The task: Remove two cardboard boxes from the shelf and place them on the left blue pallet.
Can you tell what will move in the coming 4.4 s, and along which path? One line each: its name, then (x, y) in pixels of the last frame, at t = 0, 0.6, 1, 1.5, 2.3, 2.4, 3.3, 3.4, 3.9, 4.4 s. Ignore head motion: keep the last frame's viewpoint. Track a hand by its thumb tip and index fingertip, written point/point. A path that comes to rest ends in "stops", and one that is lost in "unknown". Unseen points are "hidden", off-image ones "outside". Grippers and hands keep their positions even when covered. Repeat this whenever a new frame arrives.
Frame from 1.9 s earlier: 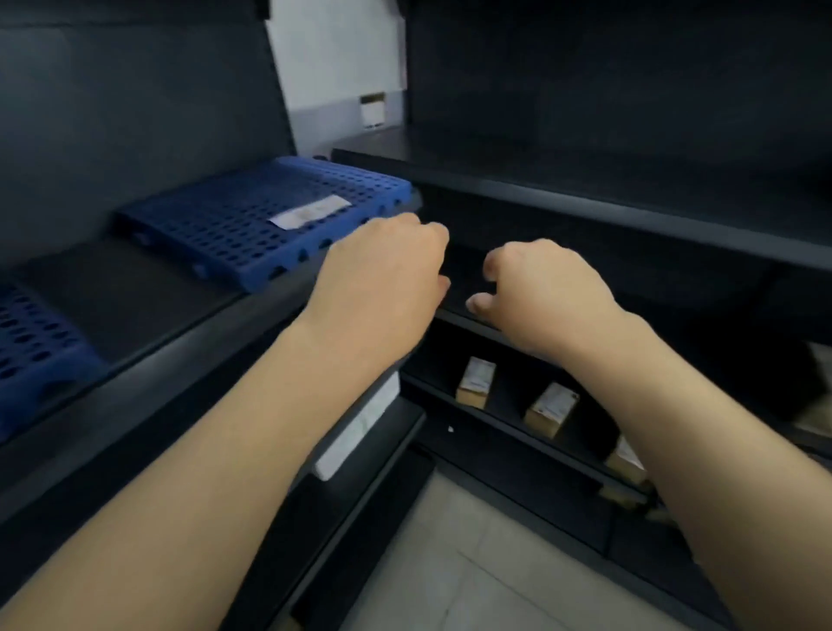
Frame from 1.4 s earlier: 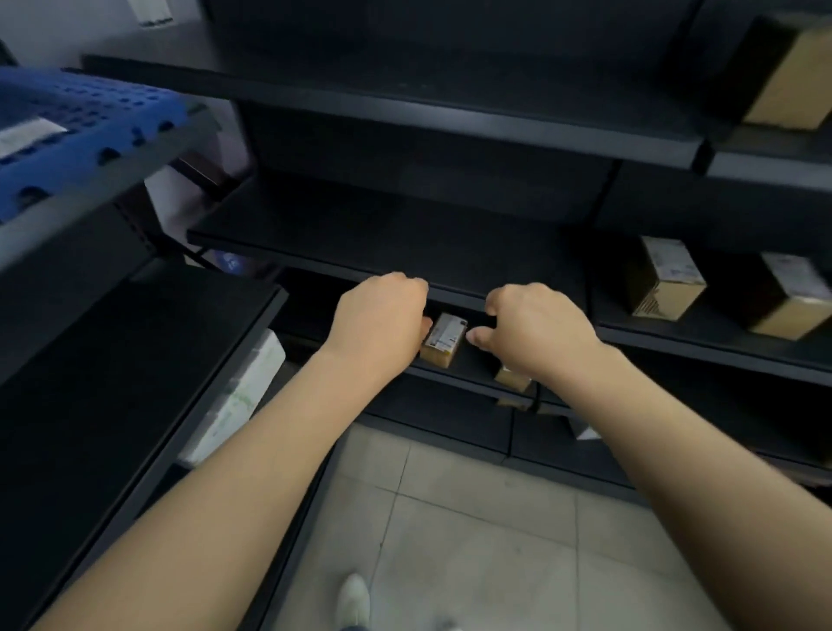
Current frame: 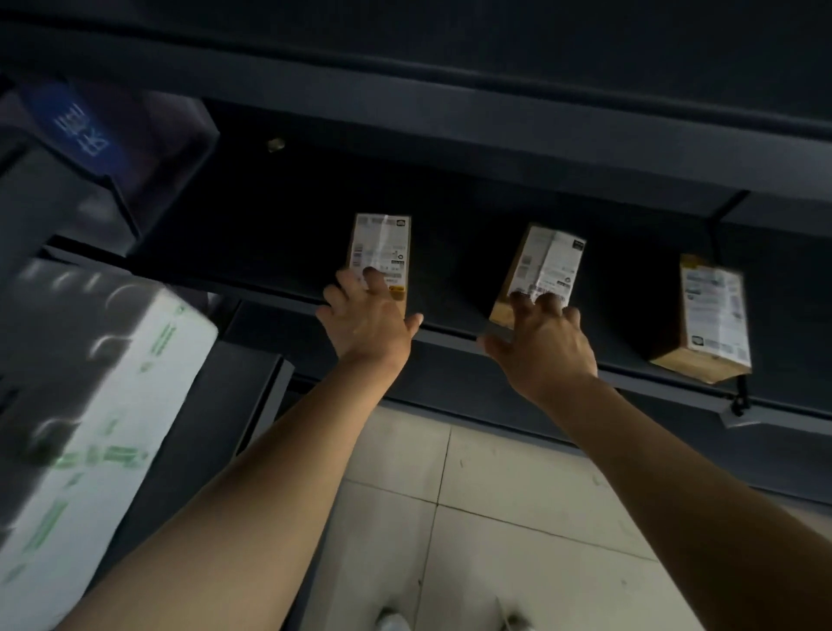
small cardboard box with white label: (380, 258) (414, 246) (415, 275) hidden hidden hidden hidden hidden hidden hidden
small cardboard box with white label: (541, 275) (547, 263) (534, 315) hidden hidden hidden hidden hidden hidden hidden
left hand: (419, 314)/(365, 271) (441, 293)/(393, 245) (447, 337)/(386, 272) unknown
right hand: (484, 329)/(513, 294) (484, 291)/(531, 258) (481, 349)/(524, 301) (480, 294)/(666, 57) unknown

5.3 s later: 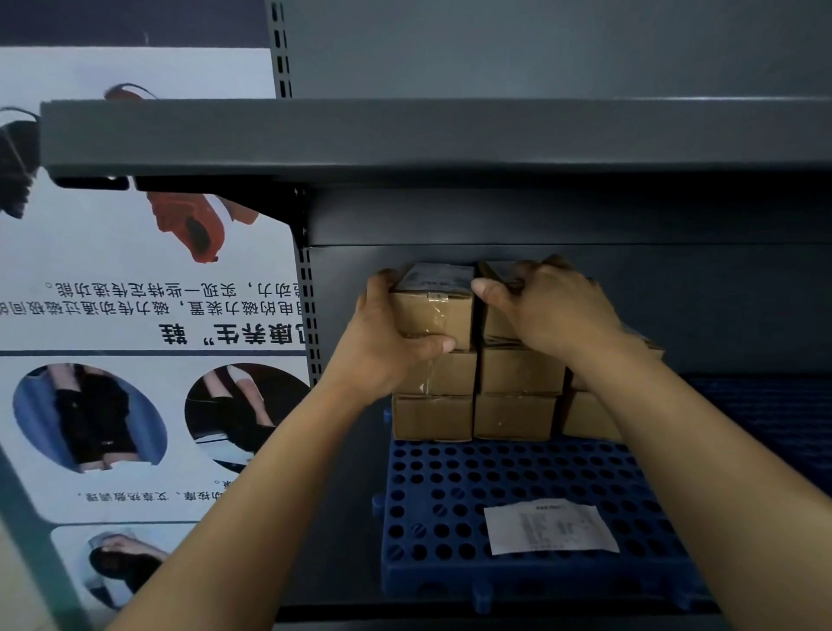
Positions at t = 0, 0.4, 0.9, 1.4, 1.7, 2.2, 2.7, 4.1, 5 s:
left hand: (456, 341)/(402, 270) (457, 329)/(404, 268) (448, 327)/(413, 265) (446, 337)/(400, 271) (447, 340)/(403, 268) (440, 342)/(397, 269) (438, 346)/(418, 270) (436, 370)/(401, 297) (445, 374)/(412, 307)
right hand: (471, 275)/(511, 276) (500, 259)/(502, 271) (516, 254)/(515, 268) (511, 250)/(523, 255) (513, 249)/(531, 246) (504, 250)/(527, 250) (514, 253)/(537, 256) (503, 260)/(530, 260) (508, 260)/(534, 259)

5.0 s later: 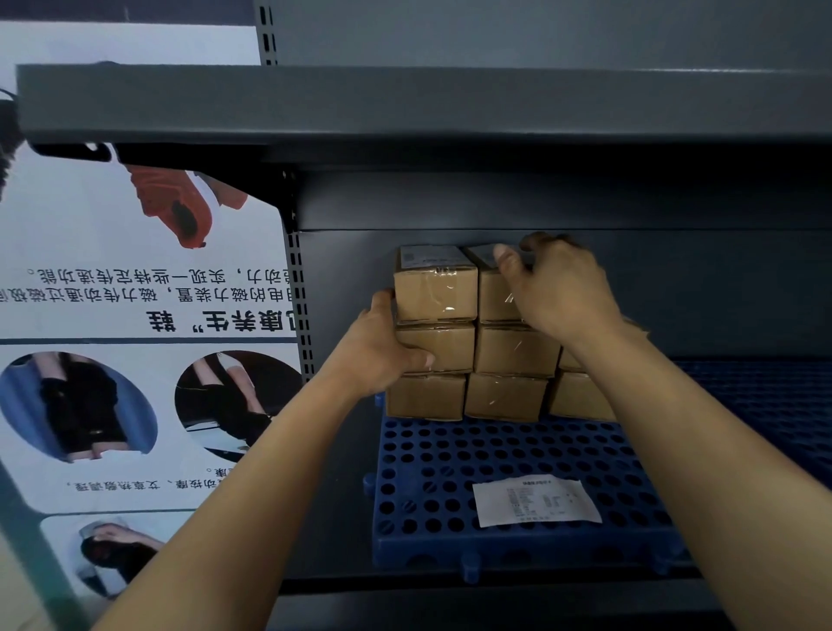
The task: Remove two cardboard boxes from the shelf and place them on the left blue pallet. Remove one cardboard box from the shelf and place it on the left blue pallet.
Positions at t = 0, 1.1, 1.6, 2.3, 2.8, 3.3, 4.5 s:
small cardboard box with white label: (435, 285) (415, 287) (416, 284) (403, 289) stops
left hand: (435, 355)/(402, 290) (429, 340)/(382, 287) (431, 315)/(364, 255) (569, 310)/(576, 272) unknown
right hand: (497, 241)/(523, 241) (487, 242)/(517, 240) (477, 246)/(509, 234) (585, 317)/(593, 283) outside unknown

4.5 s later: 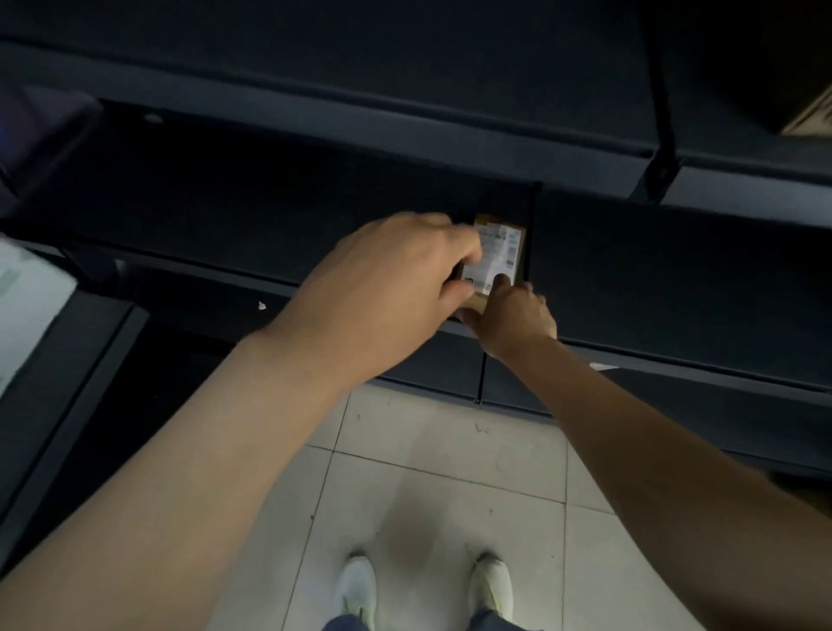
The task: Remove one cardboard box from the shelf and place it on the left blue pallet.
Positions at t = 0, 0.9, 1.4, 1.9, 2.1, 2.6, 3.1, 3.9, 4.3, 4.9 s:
small cardboard box with white label: (493, 263) (430, 275) hidden hidden hidden hidden hidden hidden hidden hidden
left hand: (476, 283)/(479, 253) (413, 273)/(423, 249) unknown
right hand: (465, 308)/(499, 289) (388, 319)/(422, 269) unknown

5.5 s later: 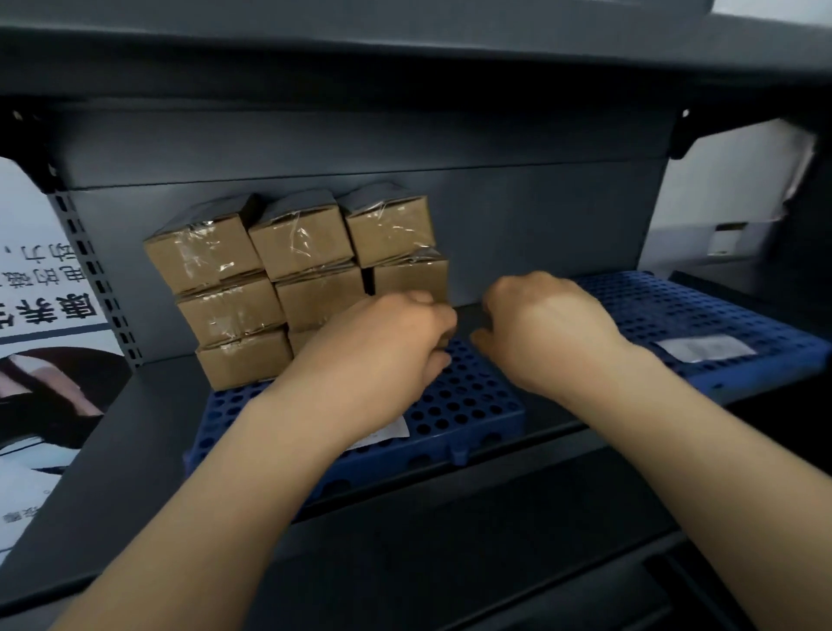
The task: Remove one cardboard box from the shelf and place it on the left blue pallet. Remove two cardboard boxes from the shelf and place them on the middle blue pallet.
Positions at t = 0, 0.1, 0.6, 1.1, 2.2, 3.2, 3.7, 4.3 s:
left hand: (457, 348)/(453, 332) (483, 352)/(479, 339) outside unknown
right hand: (488, 328)/(491, 315) (515, 338)/(519, 330) outside unknown

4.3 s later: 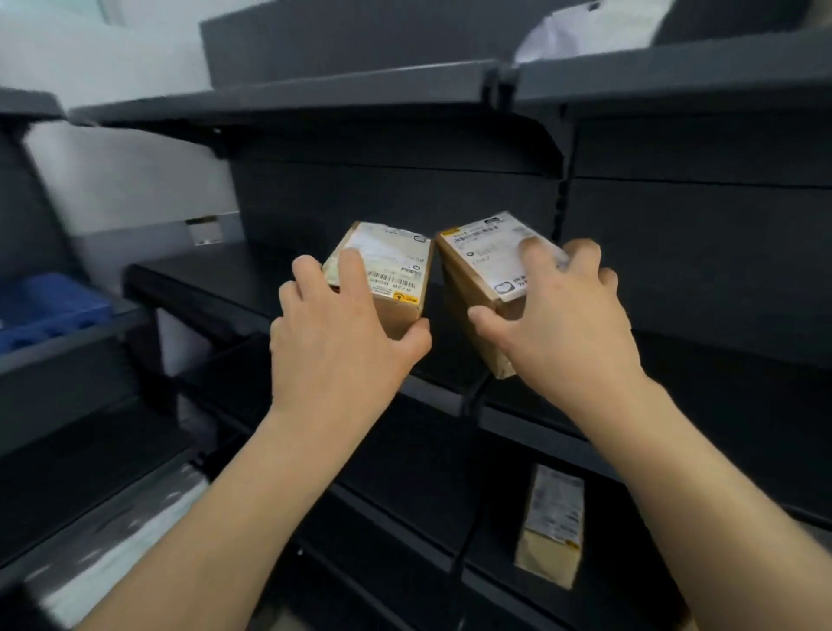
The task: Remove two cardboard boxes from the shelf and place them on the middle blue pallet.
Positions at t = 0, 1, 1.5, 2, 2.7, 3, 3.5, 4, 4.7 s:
taller cardboard box with white label: (381, 278) outside outside outside outside outside outside outside outside
taller cardboard box with white label: (495, 284) outside outside outside outside outside outside outside outside
left hand: (430, 316)/(356, 249) outside outside outside outside outside outside outside outside
right hand: (470, 303)/(523, 240) outside outside outside outside outside outside outside outside

